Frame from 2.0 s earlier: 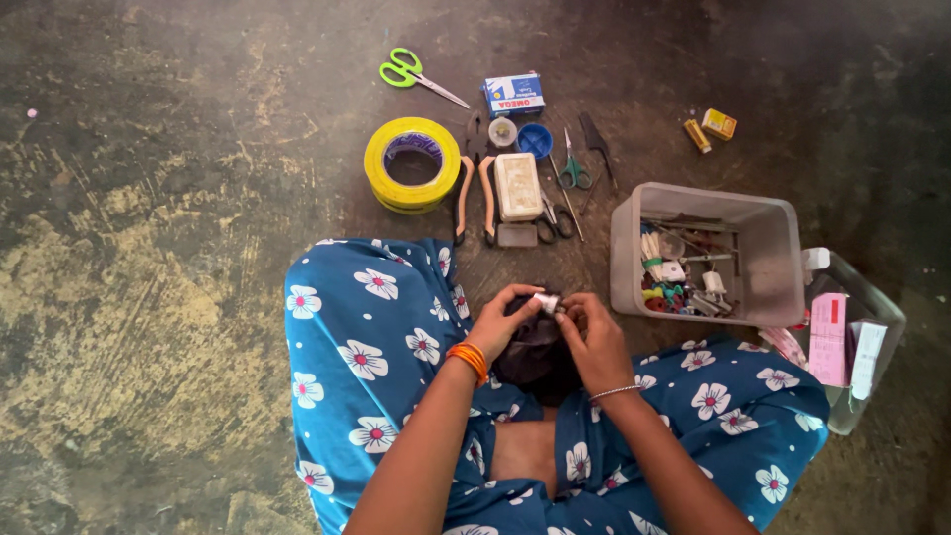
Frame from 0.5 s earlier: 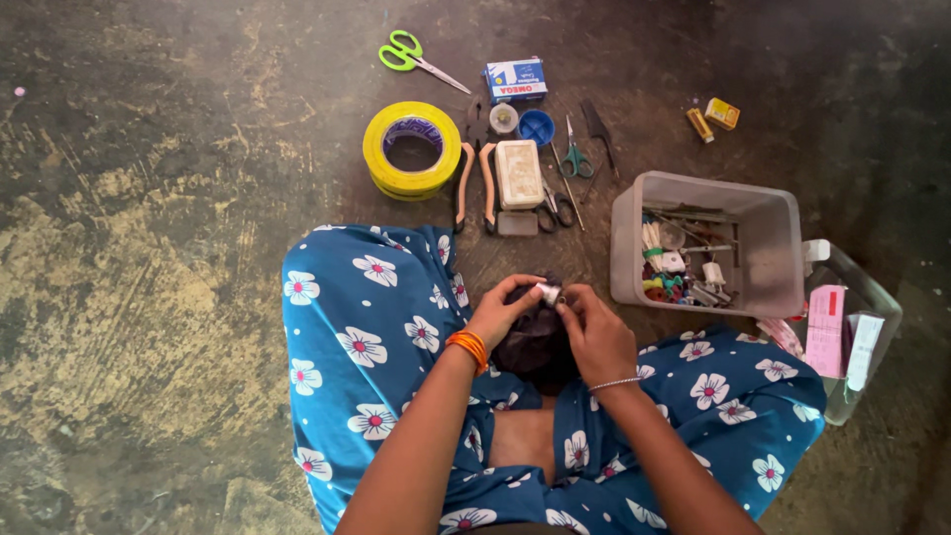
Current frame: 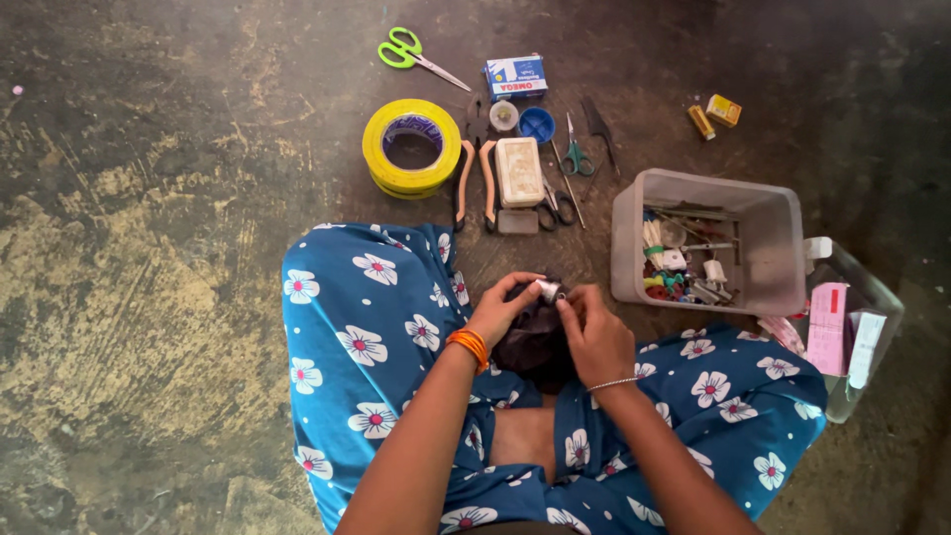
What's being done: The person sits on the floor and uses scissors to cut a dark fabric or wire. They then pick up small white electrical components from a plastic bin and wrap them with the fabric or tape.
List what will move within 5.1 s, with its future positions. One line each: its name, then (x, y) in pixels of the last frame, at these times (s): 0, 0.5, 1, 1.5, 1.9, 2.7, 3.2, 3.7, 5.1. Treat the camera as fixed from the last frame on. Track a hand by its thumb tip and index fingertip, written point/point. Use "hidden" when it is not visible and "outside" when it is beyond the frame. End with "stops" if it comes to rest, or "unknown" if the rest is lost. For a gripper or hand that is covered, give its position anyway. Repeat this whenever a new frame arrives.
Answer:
dark cloth: (535, 343) (535, 343) (535, 343) (535, 343) (535, 343) (535, 343) (535, 343) (535, 343) (542, 324)
small silver-white thread spool: (547, 291) (550, 293) (552, 298) (556, 302) (558, 305) (553, 300) (556, 297) (556, 303) (561, 322)
left hand: (537, 288)/(542, 281) (540, 291)/(543, 283) (543, 293)/(545, 286) (547, 303)/(546, 290) (546, 303)/(547, 292) (543, 295)/(544, 287) (547, 297)/(548, 287) (547, 298)/(548, 290) (558, 335)/(552, 307)
right hand: (563, 304)/(571, 300) (552, 309)/(568, 287) (551, 313)/(567, 291) (575, 295)/(565, 308) (574, 296)/(561, 308) (570, 296)/(569, 304) (568, 310)/(575, 295) (577, 292)/(566, 308) (576, 314)/(561, 307)

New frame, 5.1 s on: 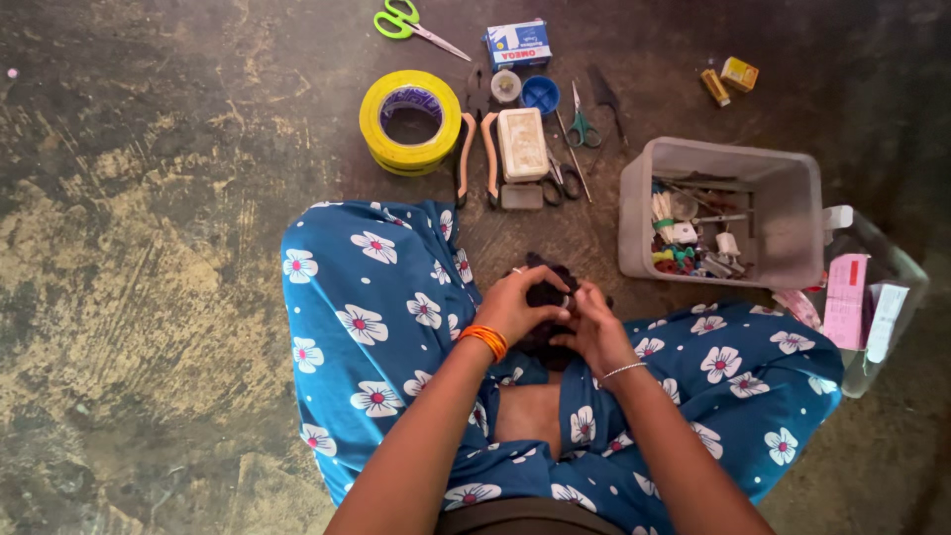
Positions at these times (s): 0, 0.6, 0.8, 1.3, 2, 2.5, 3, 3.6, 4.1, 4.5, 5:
dark cloth: (547, 305) (565, 301) (571, 308) (564, 295) (555, 308) (559, 301) (557, 302) (552, 308) stops
left hand: (564, 315)/(557, 287) (572, 321)/(590, 297) (564, 329)/(586, 321) (565, 321)/(593, 297) (549, 335)/(570, 330) (550, 323)/(579, 303) (550, 305)/(568, 279) (538, 318)/(561, 304) (548, 318)/(577, 302) (550, 322)/(573, 311) (544, 315)/(578, 298)
right hand: (583, 294)/(568, 286) (594, 287)/(570, 284) (593, 289)/(573, 285) (568, 322)/(576, 279) (580, 329)/(574, 273) (570, 321)/(567, 274) (564, 321)/(570, 271) (568, 324)/(583, 270) (563, 309)/(593, 268) (558, 321)/(571, 260) (566, 324)/(588, 273)

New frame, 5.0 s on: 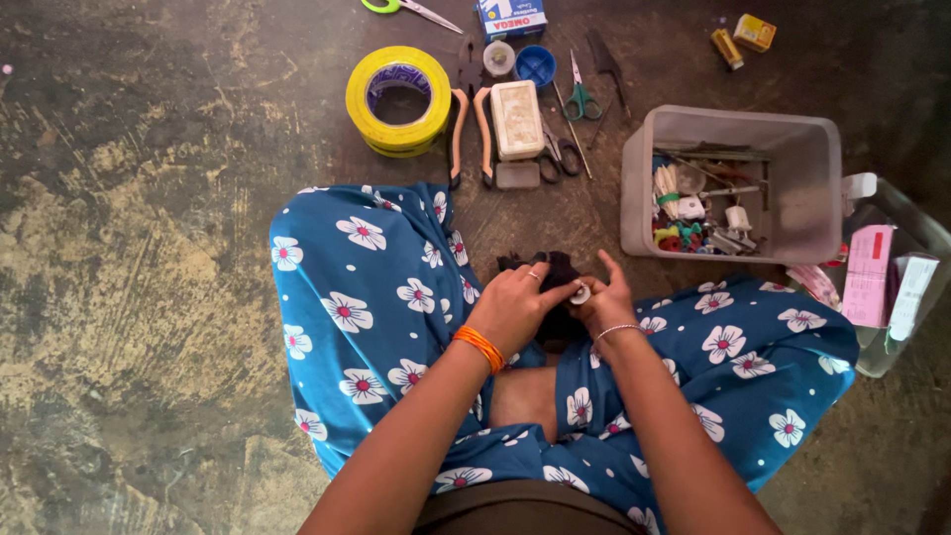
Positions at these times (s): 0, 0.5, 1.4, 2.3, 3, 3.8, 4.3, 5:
dark cloth: (551, 290) (549, 291) (541, 301) (535, 301) (533, 301) (541, 283) (550, 292) (544, 299)
small silver-white thread spool: (580, 294) (576, 287) (565, 272) (556, 272) (547, 269) (557, 268) (574, 267) (573, 263)
left hand: (546, 298)/(581, 280) (540, 285)/(559, 247) (551, 268)/(544, 260) (539, 269)/(535, 264) (530, 265)/(526, 260) (541, 264)/(534, 234) (545, 304)/(565, 292) (543, 292)/(553, 269)
right hand: (576, 306)/(601, 252) (572, 300)/(590, 246) (563, 290)/(560, 256) (578, 261)/(556, 282) (555, 276)/(563, 269) (569, 268)/(558, 281) (591, 262)/(574, 258) (593, 262)/(576, 254)

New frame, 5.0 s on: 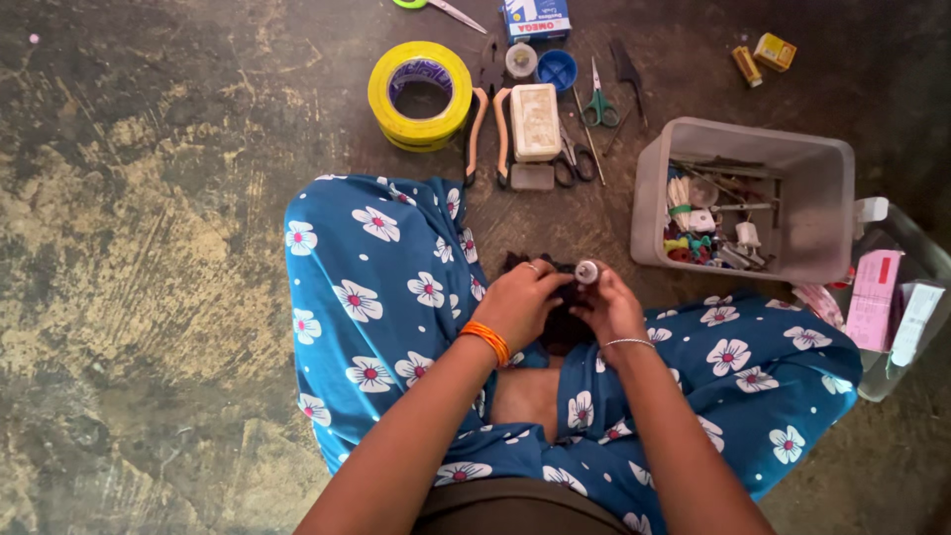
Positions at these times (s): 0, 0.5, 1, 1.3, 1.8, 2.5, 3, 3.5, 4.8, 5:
dark cloth: (557, 305) (571, 298) (556, 296) (564, 297) (543, 284) (556, 295) (550, 295) (557, 295) (570, 297) (572, 295)
small silver-white thread spool: (585, 272) (595, 263) hidden hidden hidden (571, 279) (568, 276) (588, 204) (602, 195) (602, 195)
left hand: (556, 298)/(568, 275) (555, 314)/(581, 299) (542, 285)/(562, 257) (545, 287)/(571, 264) (526, 256)/(523, 231) (545, 276)/(560, 258) (541, 266)/(541, 245) (534, 265)/(533, 242) (544, 265)/(543, 241) (544, 264)/(543, 240)
right hand: (605, 273)/(588, 264) (617, 263)/(595, 271) (567, 294)/(569, 272) (566, 295)/(574, 264) (559, 286)/(568, 271) (563, 290)/(571, 270) (560, 288)/(569, 266) (582, 220)/(586, 196) (711, 238)/(719, 216) (694, 245)/(702, 208)

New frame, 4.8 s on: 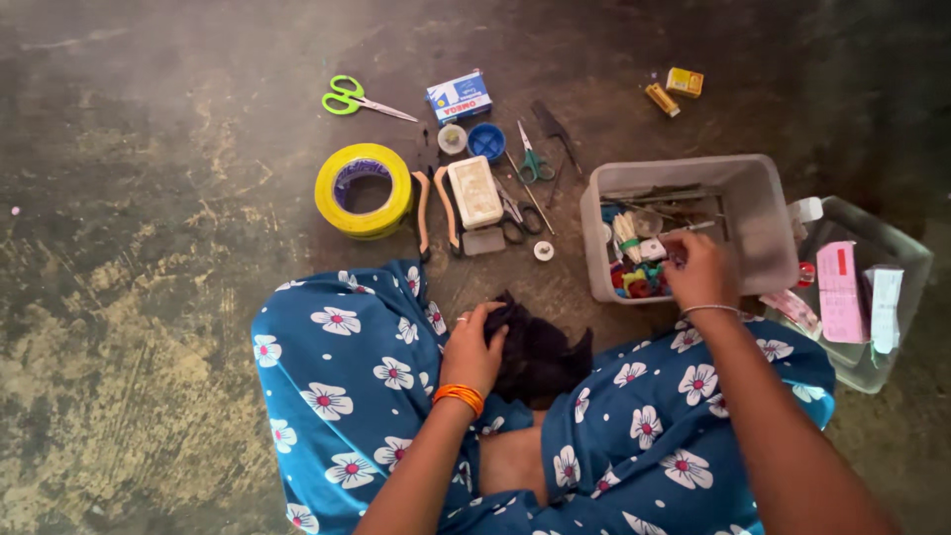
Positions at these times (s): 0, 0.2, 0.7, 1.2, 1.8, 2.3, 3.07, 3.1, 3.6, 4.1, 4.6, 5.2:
dark cloth: (535, 354) (536, 351) (533, 353) (513, 351) (513, 355) (514, 358) (519, 349) (525, 349) (525, 347) (530, 344) (531, 344) (522, 344)
white electrical plug: (652, 250) (650, 250) (652, 251) (539, 345) (528, 340) (528, 342) (559, 339) (560, 341) (549, 347) (549, 345) (549, 340) (549, 335)
left hand: (504, 327)/(499, 304) (504, 327)/(499, 303) (501, 326)/(495, 303) (499, 325)/(493, 303) (493, 338)/(509, 316) (495, 342)/(509, 322) (510, 334)/(516, 311) (516, 337)/(523, 314) (519, 351)/(535, 329) (518, 350)/(536, 318) (515, 375)/(550, 366) (508, 358)/(531, 349)
right hand: (665, 266)/(667, 244) (653, 275)/(652, 238) (653, 266)/(656, 236) (549, 347)/(543, 321) (555, 318)/(526, 319) (542, 328)/(525, 319) (582, 309)/(554, 315) (587, 306)/(555, 315) (552, 318)/(532, 302) (566, 303)/(534, 305) (552, 319)/(531, 307) (559, 318)/(537, 308)

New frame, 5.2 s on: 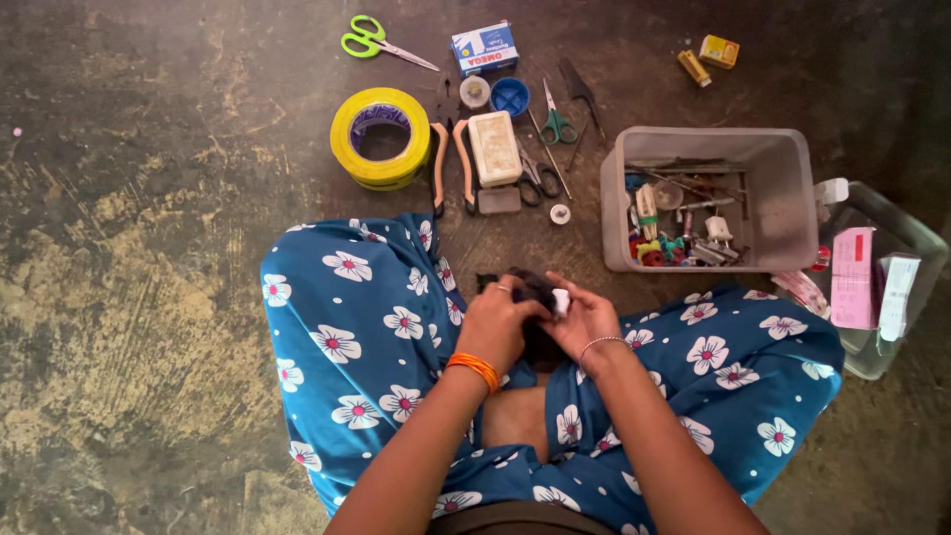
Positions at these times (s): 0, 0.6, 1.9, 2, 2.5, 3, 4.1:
left hand: (520, 319)/(544, 312) (510, 306)/(526, 289) (510, 303)/(521, 278) (508, 304)/(521, 281) (509, 298)/(512, 278) (523, 299)/(524, 273) (520, 307)/(533, 286)
right hand: (571, 284)/(549, 273) (552, 291)/(545, 282) (551, 302)/(551, 286) (553, 302)/(549, 287) (547, 301)/(546, 285) (556, 287)/(556, 276) (558, 292)/(559, 279)

